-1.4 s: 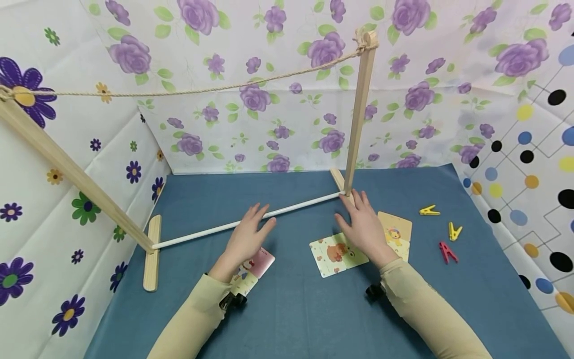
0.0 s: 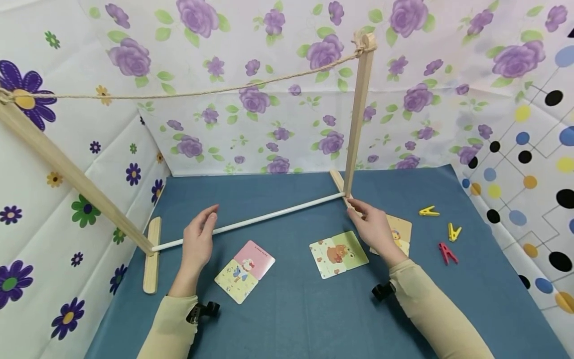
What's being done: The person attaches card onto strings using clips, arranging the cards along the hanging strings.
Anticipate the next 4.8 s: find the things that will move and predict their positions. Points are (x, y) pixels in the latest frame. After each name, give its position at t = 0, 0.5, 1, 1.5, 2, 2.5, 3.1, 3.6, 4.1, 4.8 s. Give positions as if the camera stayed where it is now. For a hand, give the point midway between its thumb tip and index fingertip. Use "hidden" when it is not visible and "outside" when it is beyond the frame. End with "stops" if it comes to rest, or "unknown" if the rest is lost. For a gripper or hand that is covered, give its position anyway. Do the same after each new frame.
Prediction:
wooden rack with string and white crossbar: (249, 222) (249, 222) (249, 222) (249, 222) (249, 222) (250, 222) (250, 222) (250, 222) (250, 223) (260, 217)
left hand: (215, 209) (182, 209) (157, 215) (133, 226) (128, 229) (126, 219) (129, 220) (132, 220) (134, 219) (147, 207)
right hand: (343, 203) (347, 200) (348, 198) (350, 192) (353, 181) (348, 170) (344, 168) (345, 169) (347, 169) (358, 170)

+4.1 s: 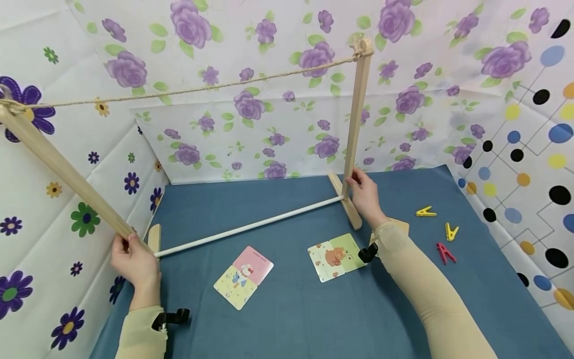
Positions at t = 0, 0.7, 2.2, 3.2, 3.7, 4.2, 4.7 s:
wooden rack with string and white crossbar: (248, 227) (258, 222) (265, 213) stops
left hand: (133, 227) (146, 214) (153, 194) stops
right hand: (343, 171) (353, 172) (358, 176) (357, 178) stops

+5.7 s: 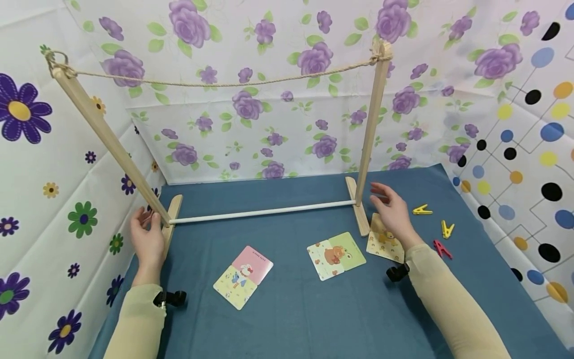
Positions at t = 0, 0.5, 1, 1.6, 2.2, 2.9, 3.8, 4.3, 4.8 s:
left hand: (149, 208) (152, 213) (154, 216) (171, 217) (200, 223) (223, 239) (241, 253) (246, 258) (244, 262)
right hand: (367, 188) (377, 193) (385, 199) (392, 206) (397, 210) (404, 217) (420, 233) (431, 244) (433, 252)

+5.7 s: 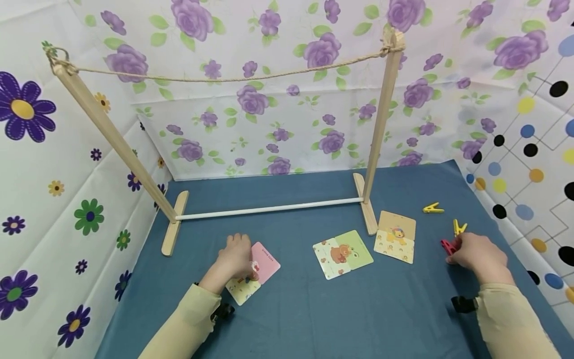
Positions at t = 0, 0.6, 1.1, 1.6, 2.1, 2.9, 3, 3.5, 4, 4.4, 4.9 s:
pink and yellow Hello Kitty card: (252, 273) (252, 273) (251, 272) (248, 270) (248, 267) (248, 262) (248, 260) (253, 252) (258, 238) (265, 230) (267, 228)
red clothespin: (450, 246) (450, 246) (450, 246) (449, 247) (449, 246) (445, 237) (444, 236) (439, 231) (430, 223) (418, 216) (409, 210)
left hand: (250, 260) (251, 260) (252, 260) (245, 253) (241, 250) (237, 246) (237, 245) (240, 240) (243, 231) (249, 226) (252, 225)
right hand: (442, 254) (442, 255) (442, 254) (443, 251) (445, 253) (439, 242) (438, 240) (431, 233) (422, 224) (411, 216) (405, 213)

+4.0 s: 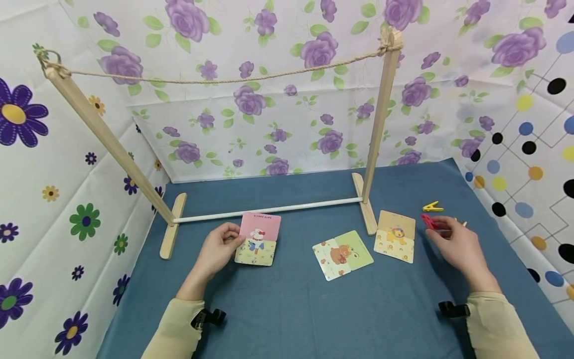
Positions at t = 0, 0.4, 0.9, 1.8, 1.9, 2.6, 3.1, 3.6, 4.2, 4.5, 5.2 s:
pink and yellow Hello Kitty card: (257, 239) (264, 231) (266, 229) (245, 212) (244, 211) (232, 198) (218, 184) (208, 166) (192, 149) (190, 145) (181, 136)
red clothespin: (430, 222) (418, 215) (409, 210) (381, 188) (377, 186) (351, 168) (324, 145) (291, 119) (251, 75) (238, 68) (193, 72)
left hand: (242, 233) (248, 228) (251, 227) (229, 211) (226, 210) (215, 199) (202, 187) (192, 169) (174, 151) (172, 146) (163, 138)
right hand: (422, 223) (411, 215) (404, 213) (381, 190) (378, 187) (355, 167) (328, 145) (296, 119) (257, 75) (244, 67) (198, 69)

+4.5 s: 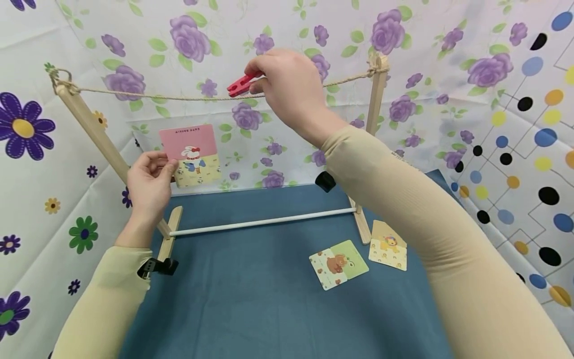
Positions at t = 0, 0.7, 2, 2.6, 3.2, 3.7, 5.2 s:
pink and yellow Hello Kitty card: (191, 157) (182, 148) (178, 150) (181, 154) (183, 151) stops
red clothespin: (240, 86) (198, 88) (185, 99) (188, 109) (191, 113) (186, 114) (181, 117)
left hand: (174, 158) (165, 150) (161, 150) (163, 153) (165, 150) (165, 148) (162, 147)
right hand: (246, 85) (203, 86) (195, 86) (196, 92) (197, 95) (191, 96) (180, 108)

